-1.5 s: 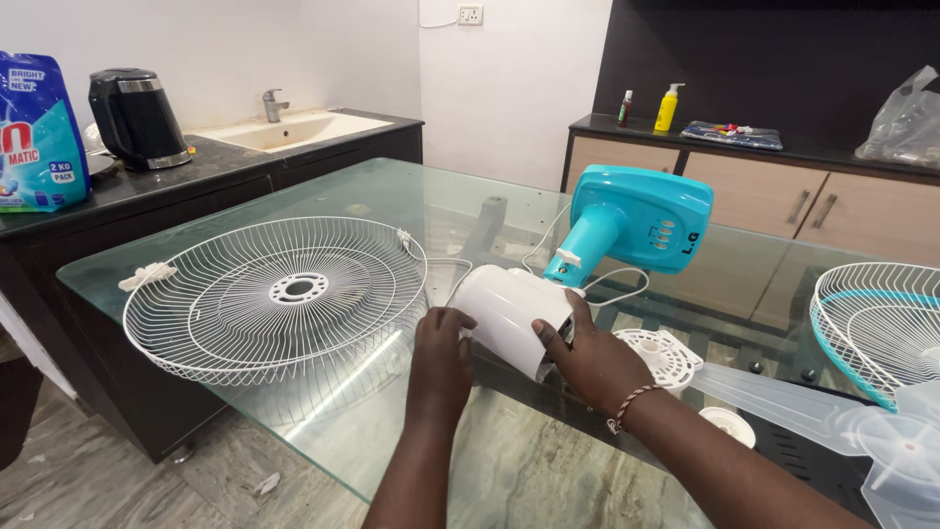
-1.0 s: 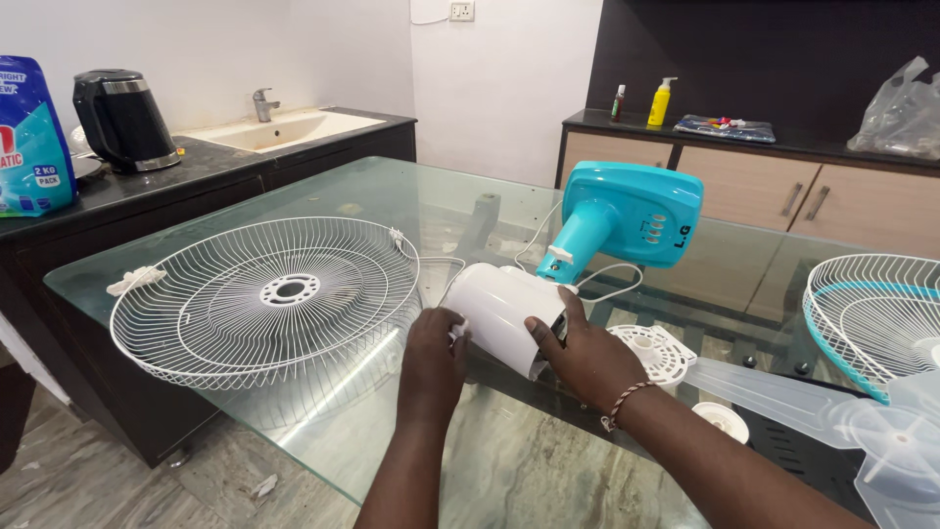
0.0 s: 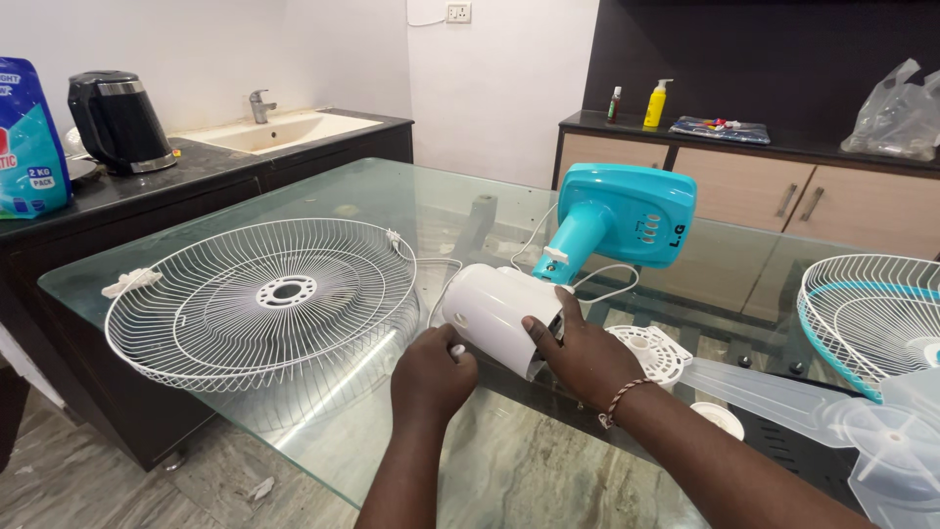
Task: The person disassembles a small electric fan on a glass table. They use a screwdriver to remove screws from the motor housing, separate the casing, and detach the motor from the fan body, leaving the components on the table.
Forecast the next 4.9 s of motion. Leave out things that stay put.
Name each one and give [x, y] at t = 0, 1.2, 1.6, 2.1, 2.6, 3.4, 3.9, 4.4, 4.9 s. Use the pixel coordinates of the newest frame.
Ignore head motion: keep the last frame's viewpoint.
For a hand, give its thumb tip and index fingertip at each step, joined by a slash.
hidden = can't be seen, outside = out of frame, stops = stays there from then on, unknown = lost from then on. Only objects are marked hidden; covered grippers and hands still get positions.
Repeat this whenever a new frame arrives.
turquoise fan body with motor: [580, 238] [583, 239] [582, 239] [576, 243] [553, 250] [582, 204] [582, 181] [573, 174] [579, 170]
white plastic motor cover: [501, 314] [507, 314] [511, 314] [510, 316] [471, 295] [464, 304] [454, 303] stops
left hand: [459, 353]/[458, 349] [526, 371]/[444, 285] [535, 389]/[447, 282] [533, 381]/[451, 279] [473, 326]/[419, 267] [432, 328]/[416, 307] [430, 356]/[416, 336] [448, 346]/[422, 322] [607, 188]/[530, 159]
right hand: [529, 323]/[567, 288] [553, 350]/[568, 354] [566, 344]/[574, 352] [578, 353]/[579, 360] [591, 348]/[592, 357] [676, 204]/[657, 218] [690, 84]/[682, 115] [643, 71]/[641, 105] [640, 66]/[636, 88]

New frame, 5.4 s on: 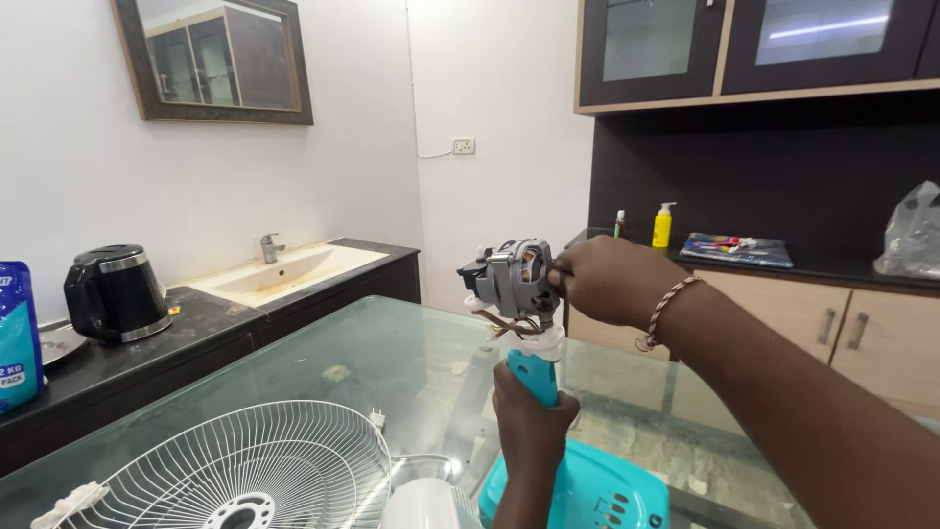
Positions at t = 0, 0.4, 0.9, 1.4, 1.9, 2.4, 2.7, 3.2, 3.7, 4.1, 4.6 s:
left hand: [561, 397]/[516, 364] [563, 390]/[532, 371] [559, 395]/[532, 366] [562, 399]/[541, 361] [562, 400]/[539, 364] [561, 374]/[533, 331] [562, 377]/[537, 335] [563, 380]/[533, 332] [566, 387]/[532, 327] [560, 386]/[529, 329] [568, 390]/[532, 339]
right hand: [555, 274]/[567, 286] [537, 275]/[566, 285] [624, 255]/[589, 294] [553, 351]/[548, 365] [552, 353]/[547, 358] [557, 377]/[549, 359] [564, 370]/[556, 361] [565, 348]/[559, 367] [569, 359]/[556, 349] [556, 360]/[544, 351] [559, 350]/[550, 356]

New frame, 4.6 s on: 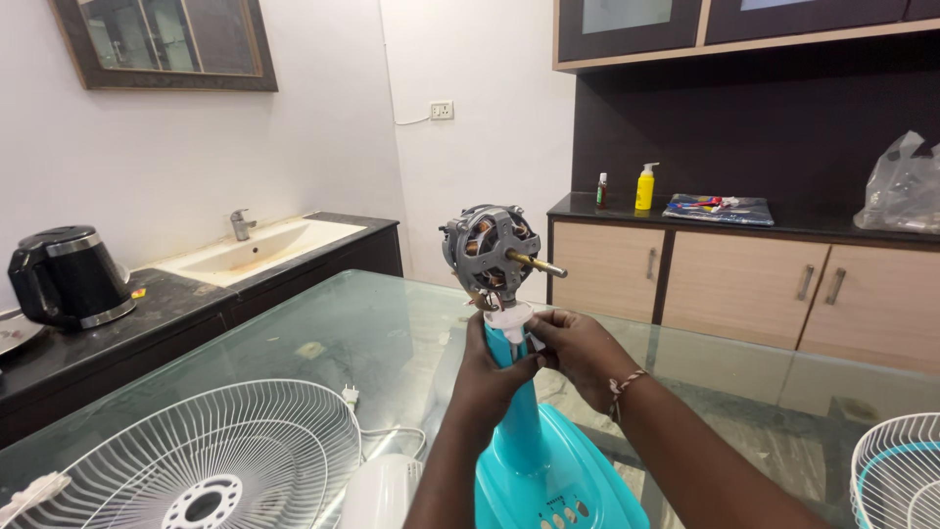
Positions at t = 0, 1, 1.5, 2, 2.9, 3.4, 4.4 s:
turquoise fan body with motor: [511, 373] [512, 355] [509, 351] [500, 351] [499, 357] [505, 358] [516, 353]
left hand: [537, 363]/[501, 311] [535, 353]/[485, 313] [537, 354]/[481, 301] [537, 353]/[483, 303] [541, 355]/[499, 314] stops
right hand: [529, 321]/[521, 327] [545, 316]/[528, 327] [548, 311]/[548, 286] [469, 263]/[497, 209] [543, 349]/[581, 257] [521, 285]/[534, 214] [454, 229]/[455, 231]

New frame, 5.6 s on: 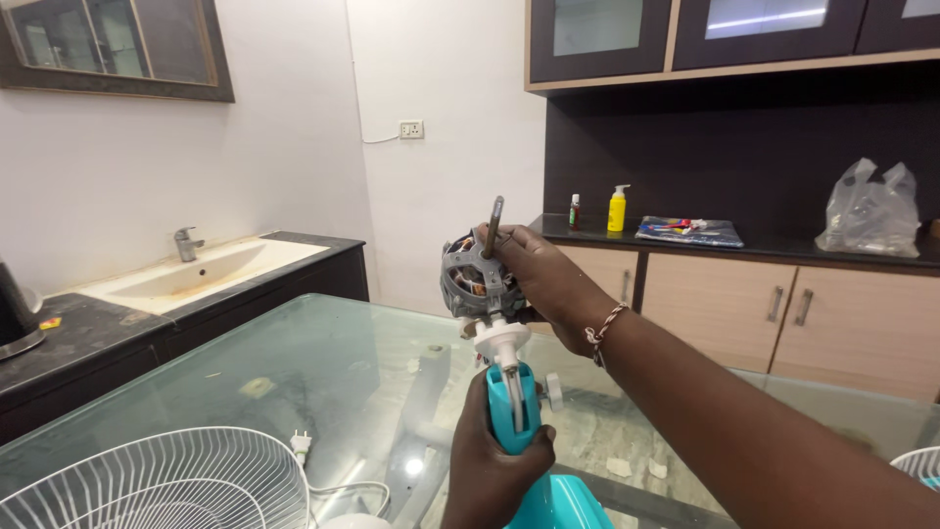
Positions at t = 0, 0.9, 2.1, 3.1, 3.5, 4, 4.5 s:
turquoise fan body with motor: [513, 404] [527, 393] [525, 389] [543, 397] [544, 396] [552, 399] [556, 406]
left hand: [548, 437]/[517, 373] [576, 414]/[502, 357] [568, 407]/[500, 363] [564, 416]/[517, 371] [562, 415]/[516, 370] [570, 415]/[515, 367] [583, 417]/[517, 368]
right hand: [486, 233]/[475, 252] [486, 226]/[470, 258] [438, 238]/[415, 263] [485, 242]/[472, 263] [533, 266]/[515, 284] [586, 367]/[570, 367] [605, 405]/[576, 408]

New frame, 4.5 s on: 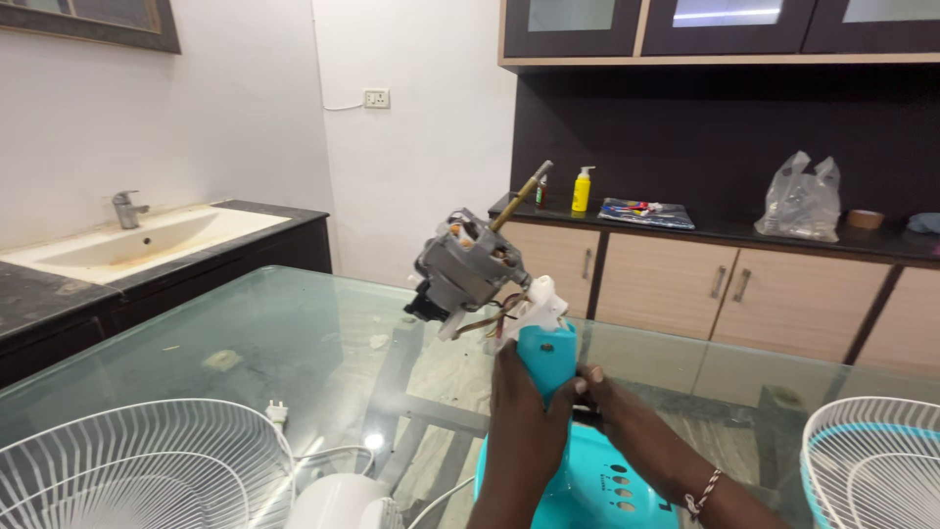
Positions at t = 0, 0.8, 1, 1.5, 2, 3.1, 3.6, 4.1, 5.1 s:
turquoise fan body with motor: [548, 370] [564, 363] [569, 364] outside outside outside outside outside outside
left hand: [575, 379]/[511, 335] [614, 388]/[536, 325] [647, 406]/[554, 341] outside/[678, 432] unknown
right hand: [595, 367]/[562, 374] [643, 407]/[591, 368] [635, 401]/[591, 377] outside/[687, 457] outside outside outside outside outside

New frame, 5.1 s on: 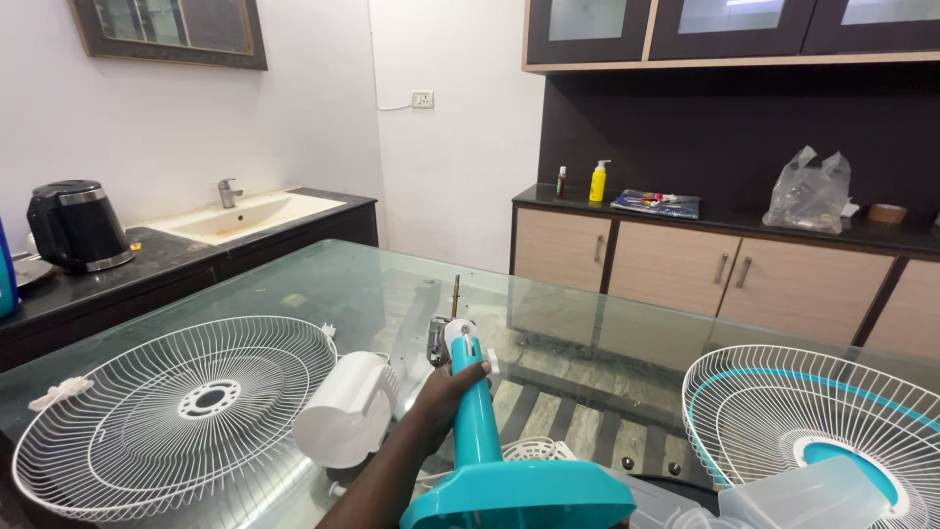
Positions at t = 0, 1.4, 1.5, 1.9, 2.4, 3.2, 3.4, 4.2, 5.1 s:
turquoise fan body with motor: [479, 433] [488, 445] [488, 442] [483, 465] [475, 494] stops
left hand: [485, 367]/[484, 376] [436, 373]/[454, 384] [413, 387]/[441, 395] outside/[405, 498] outside/[390, 521] outside outside outside outside
right hand: [588, 449]/[551, 451] [610, 487]/[560, 471] [610, 494]/[561, 481] [595, 522]/[571, 492] outside/[591, 522] outside outside outside outside

